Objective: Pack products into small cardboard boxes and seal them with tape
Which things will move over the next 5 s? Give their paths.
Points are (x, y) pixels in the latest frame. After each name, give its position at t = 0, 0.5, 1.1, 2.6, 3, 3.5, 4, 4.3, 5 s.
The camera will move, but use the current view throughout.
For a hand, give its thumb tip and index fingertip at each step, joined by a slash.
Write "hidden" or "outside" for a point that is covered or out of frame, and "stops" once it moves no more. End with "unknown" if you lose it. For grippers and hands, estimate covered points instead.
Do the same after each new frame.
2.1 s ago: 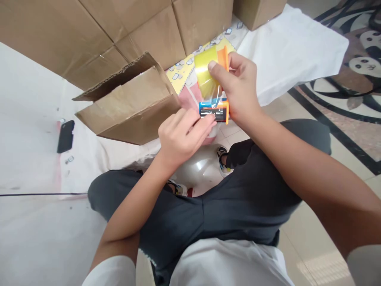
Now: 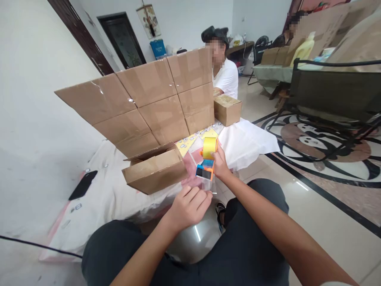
orange tape dispenser with yellow roll: (208, 157) (209, 155) (211, 152) (212, 149) (210, 153) (207, 159) (207, 164) (223, 143) (222, 145)
strip of clear tape: (205, 184) (203, 183) (203, 182) (197, 180) (200, 183) (201, 183) (201, 187) (201, 177) (200, 180)
left hand: (208, 194)/(210, 196) (202, 191)/(199, 175) (200, 183)/(198, 176) (196, 188)/(195, 196) (199, 187)/(199, 193) (201, 187)/(203, 192) (199, 187)/(201, 195) (197, 188)/(197, 195) (196, 187)/(194, 194)
right hand: (210, 151)/(207, 149) (209, 146)/(209, 148) (210, 148)/(211, 144) (218, 141)/(216, 142) (217, 140)/(216, 144) (211, 144)/(206, 148) (211, 146)/(208, 150) (220, 147)/(222, 147) (217, 152)/(220, 149)

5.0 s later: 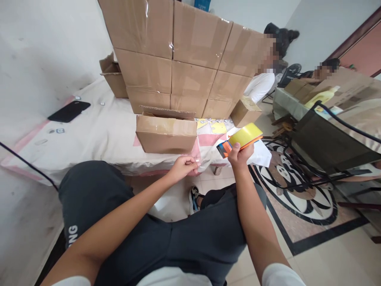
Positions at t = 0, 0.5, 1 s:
orange tape dispenser with yellow roll: (240, 139) (240, 137) (225, 146)
right hand: (234, 143)/(235, 141) (230, 142)/(233, 139) (240, 138)/(232, 139)

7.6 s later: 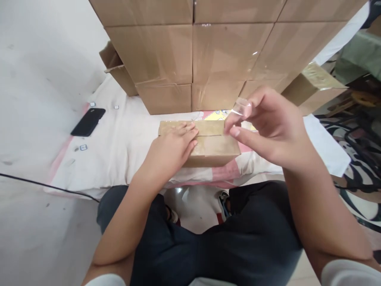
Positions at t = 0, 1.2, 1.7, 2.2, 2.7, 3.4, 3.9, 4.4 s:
strip of clear tape: (239, 109) (209, 133) (207, 135) (208, 133) (201, 129) (201, 130) hidden hidden
left hand: (195, 140)/(200, 127) (202, 154)/(199, 131) (209, 149)/(200, 132) (206, 148)/(200, 132) (206, 147)/(203, 130) (212, 157)/(213, 153) (230, 202)/(227, 203) (228, 222)/(219, 217)
right hand: (230, 134)/(240, 123) (216, 141)/(209, 127) (216, 143)/(208, 131) (213, 138)/(210, 133) (207, 123)/(210, 128) (208, 123)/(217, 125) (266, 105)/(266, 108) (246, 114)/(243, 110)

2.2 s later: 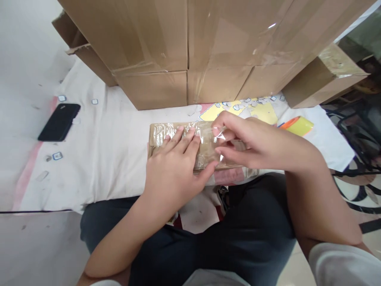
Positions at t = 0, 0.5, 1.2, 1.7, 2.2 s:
strip of clear tape: (214, 145) (205, 137) (204, 137) hidden hidden
left hand: (210, 160)/(201, 137) (211, 160)/(206, 137) (219, 171)/(220, 166) (239, 217)/(235, 219) (232, 226)/(222, 221)
right hand: (221, 151)/(217, 145) (212, 129)/(216, 136) (212, 126)/(224, 130) (276, 97)/(275, 101) (250, 107)/(246, 101)

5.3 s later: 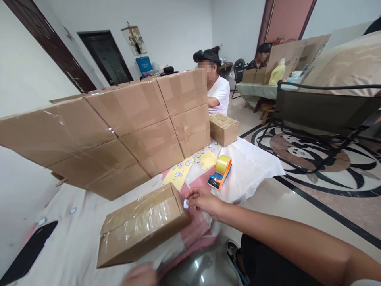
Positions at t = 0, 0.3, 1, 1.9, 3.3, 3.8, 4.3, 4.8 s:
right hand: (187, 204)/(186, 199) (184, 202)/(184, 196) (184, 204)/(183, 198) (179, 203)/(179, 196) (180, 208)/(172, 191) stops

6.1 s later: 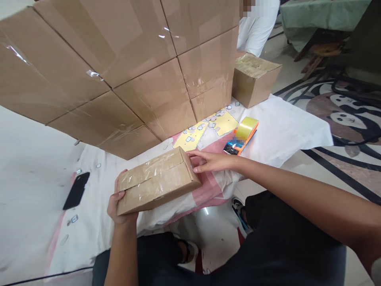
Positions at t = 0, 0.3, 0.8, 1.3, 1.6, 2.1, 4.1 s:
small oblong cardboard box: (158, 181) (159, 181) (164, 186) (268, 126) (326, 110) (313, 104) hidden
left hand: (121, 190)/(125, 174) (121, 190)/(125, 175) (127, 190)/(131, 171) (197, 72)/(212, 81) (259, 33)/(267, 69) (299, 70)/(284, 66) (84, 142)/(82, 131)
right hand: (194, 172)/(183, 154) (192, 168)/(183, 156) (201, 179)/(194, 164) (329, 157)/(325, 131) outside/(375, 124) (335, 126)/(340, 120) (102, 159)/(105, 156)

